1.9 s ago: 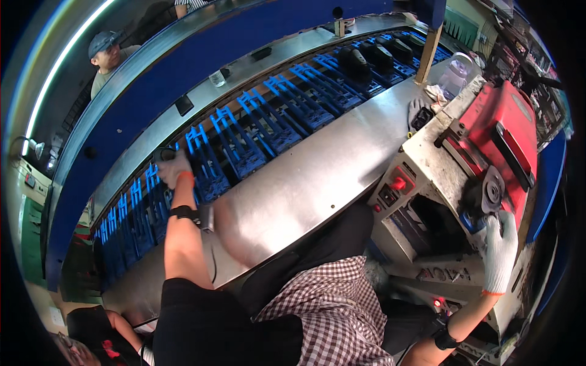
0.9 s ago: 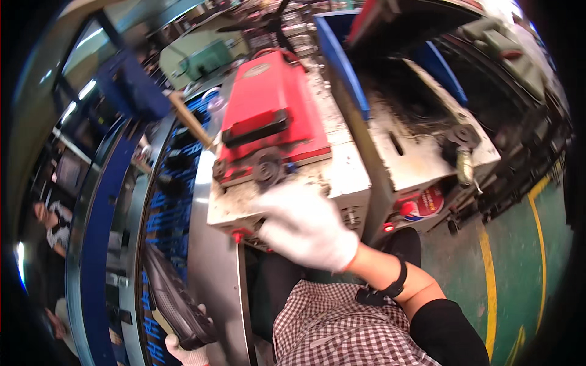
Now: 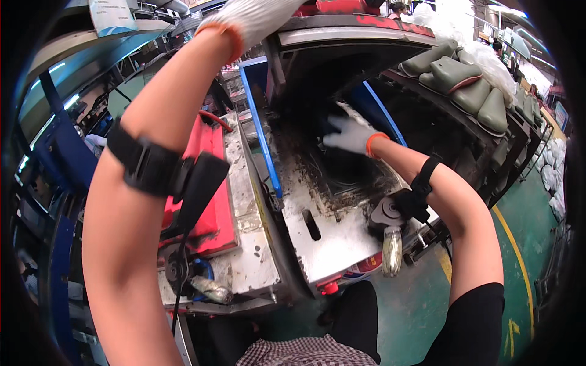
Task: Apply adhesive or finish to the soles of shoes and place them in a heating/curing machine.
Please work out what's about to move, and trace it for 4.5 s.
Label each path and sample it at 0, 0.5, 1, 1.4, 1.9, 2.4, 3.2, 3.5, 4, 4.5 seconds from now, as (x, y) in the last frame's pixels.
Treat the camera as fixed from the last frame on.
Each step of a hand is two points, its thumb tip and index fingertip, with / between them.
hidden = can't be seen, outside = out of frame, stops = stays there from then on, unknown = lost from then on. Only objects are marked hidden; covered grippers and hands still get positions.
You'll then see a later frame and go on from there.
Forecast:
red press lid with black handle: (203, 183) (203, 183) (203, 183) (203, 183) (203, 183) (186, 177) stops
red press lid with black handle: (348, 46) (354, 56) (338, 125) (341, 127) (326, 129) stops
black cam latch with tape-wrapped lever: (392, 218) (392, 218) (394, 209) (404, 198) (392, 192) (397, 193) (393, 190) (395, 185) (391, 191) (391, 193)
left hand: outside (351, 19)/outside (354, 168)/(375, 142) (369, 181)/(384, 159) (139, 200)/(111, 181) (185, 230)/(179, 216) (204, 231)/(191, 232) stops
right hand: (325, 142)/(329, 118) (339, 153)/(342, 125) (374, 268)/(377, 246) (447, 192)/(447, 175) (372, 155)/(371, 151) (381, 144)/(379, 141) (384, 144)/(382, 141) (386, 140)/(383, 136) stops

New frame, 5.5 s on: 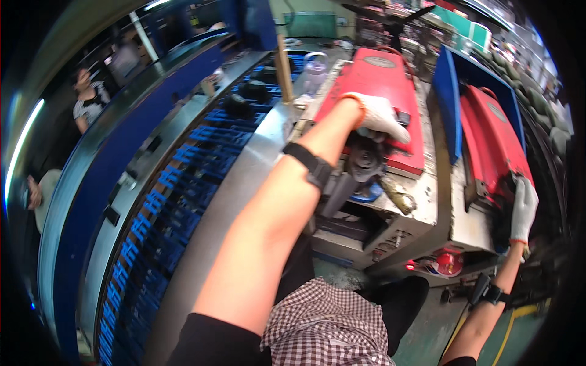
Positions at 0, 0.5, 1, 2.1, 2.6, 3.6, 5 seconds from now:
black leather shoe on a green last: hidden hidden hidden hidden hidden (368, 105) (342, 253)
red press lid with black handle: (377, 96) (374, 98) (370, 98) (367, 95) (378, 101) (387, 43) (382, 32)
black cam latch with tape-wrapped lever: (373, 167) (373, 167) (373, 167) (373, 167) (366, 167) (357, 169) (357, 169)
left hand: (407, 144)/(382, 139) (407, 150)/(386, 143) (402, 148)/(384, 140) (395, 151)/(380, 141) (402, 145)/(380, 140) (392, 29)/(385, 0) (325, 247)/(293, 194)
right hand: (522, 183)/(520, 179) (521, 186)/(521, 180) (521, 184)/(520, 179) (483, 182)/(483, 168) (373, 189)/(363, 171) (374, 110)/(384, 95) (402, 283)/(374, 253)

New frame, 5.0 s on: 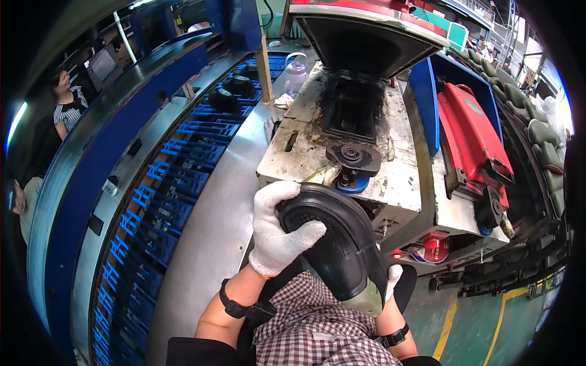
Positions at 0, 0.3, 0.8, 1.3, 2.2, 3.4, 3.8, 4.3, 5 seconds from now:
black leather shoe on a green last: (334, 242) (317, 249) (266, 232) (238, 226) (220, 222) (182, 148) (188, 143) stops
left hand: (323, 234)/(288, 185) (301, 235)/(257, 196) (214, 220)/(250, 206) (204, 219)/(227, 208) (203, 240)/(211, 216) (202, 149)/(189, 136) (250, 108)/(249, 97) (277, 130)/(270, 122) (272, 128)/(269, 126)
right hand: (395, 268)/(364, 242) (371, 270)/(345, 251) (325, 235)/(298, 227) (263, 223)/(252, 220) (273, 238)/(264, 225) (409, 182)/(406, 170) (402, 177)/(400, 165) (397, 175)/(397, 163) (402, 168)/(404, 160)

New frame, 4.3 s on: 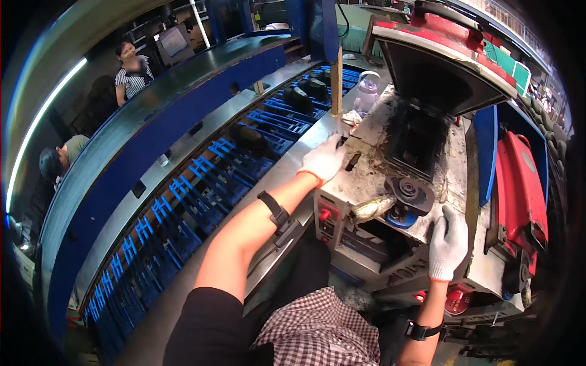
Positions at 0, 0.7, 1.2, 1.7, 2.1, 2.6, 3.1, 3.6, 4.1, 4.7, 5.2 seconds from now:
black leather shoe on a green last: hidden hidden hidden (155, 236) (137, 240) (167, 229) (314, 161) (420, 133) (423, 130) hidden hidden
red press lid with black handle: (441, 62) (441, 62) (441, 62) (441, 62) (441, 62) (441, 62) (441, 62) (441, 62) (450, 67) (449, 118) (422, 131)
left hand: (343, 148)/(338, 138) (339, 145)/(336, 142) (331, 148)/(332, 132) (320, 158)/(306, 136) (144, 215)/(134, 234) (155, 223)/(155, 217) (254, 170)/(290, 161) (407, 127)/(389, 85) (457, 29)/outside (481, 112)/(465, 109) (442, 180)/(428, 177)
right hand: (444, 219)/(447, 208) (451, 214)/(454, 206) (447, 214)/(451, 205) (450, 212)/(454, 203) (456, 211)/(458, 201) (450, 216)/(455, 207) (391, 177)/(388, 149) (428, 116)/(422, 118) (405, 127)/(421, 122) (418, 235)/(407, 235) (385, 217)/(354, 209)

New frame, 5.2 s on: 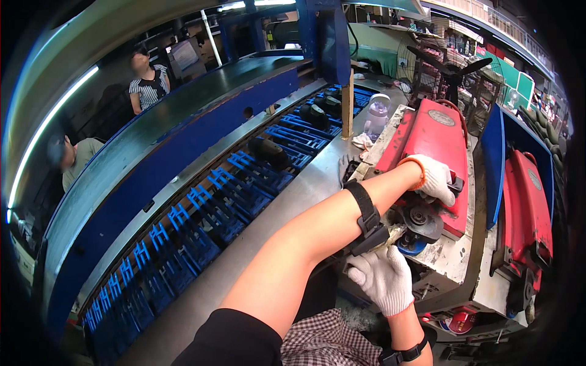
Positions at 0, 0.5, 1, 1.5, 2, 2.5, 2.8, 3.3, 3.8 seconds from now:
black cam latch with tape-wrapped lever: (415, 221) (416, 224) (427, 226) stops
black cam latch with tape-wrapped lever: (526, 293) (526, 293) (526, 293) (523, 288) (523, 288) (521, 292) (520, 290) (519, 284) (518, 282)
left hand: (450, 205)/(436, 201) (449, 204)/(436, 196) (448, 202)/(435, 196) (451, 191)/(430, 184) (493, 263)/(503, 239) (527, 265)/(540, 252) (529, 262)/(539, 254) (523, 262)/(539, 247) (524, 261)/(538, 247)
right hand: (395, 244)/(364, 236) (426, 242)/(404, 242) (489, 281)/(492, 267) (538, 292)/(533, 296) (535, 281)/(531, 287) (533, 282)/(529, 287) (532, 281)/(528, 287) (531, 278)/(526, 283) (529, 277)/(526, 282)

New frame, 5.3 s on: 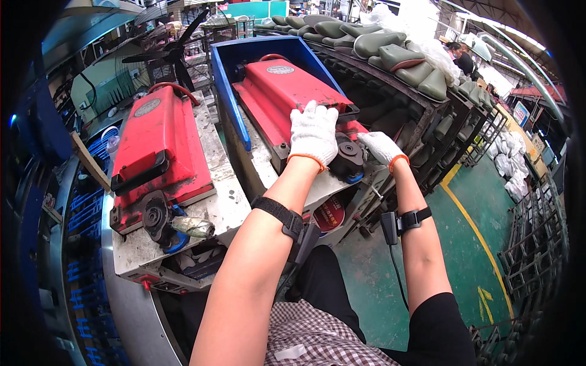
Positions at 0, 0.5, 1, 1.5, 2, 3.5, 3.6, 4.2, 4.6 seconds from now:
black leather shoe on a green last: hidden hidden hidden hidden hidden (310, 120) (295, 113) (307, 111) (289, 206)
red press lid with black handle: (291, 101) (292, 101) (292, 99) (293, 100) hidden (336, 43) (328, 33) (321, 19) (292, 29)
right hand: (358, 134)/(359, 142) (358, 134)/(359, 143) (357, 135)/(359, 143) (359, 135)/(359, 144) (360, 136)/(363, 144) (320, 119)/(324, 99) (302, 120)/(310, 93) (333, 95)/(325, 113) (369, 217)/(326, 204)

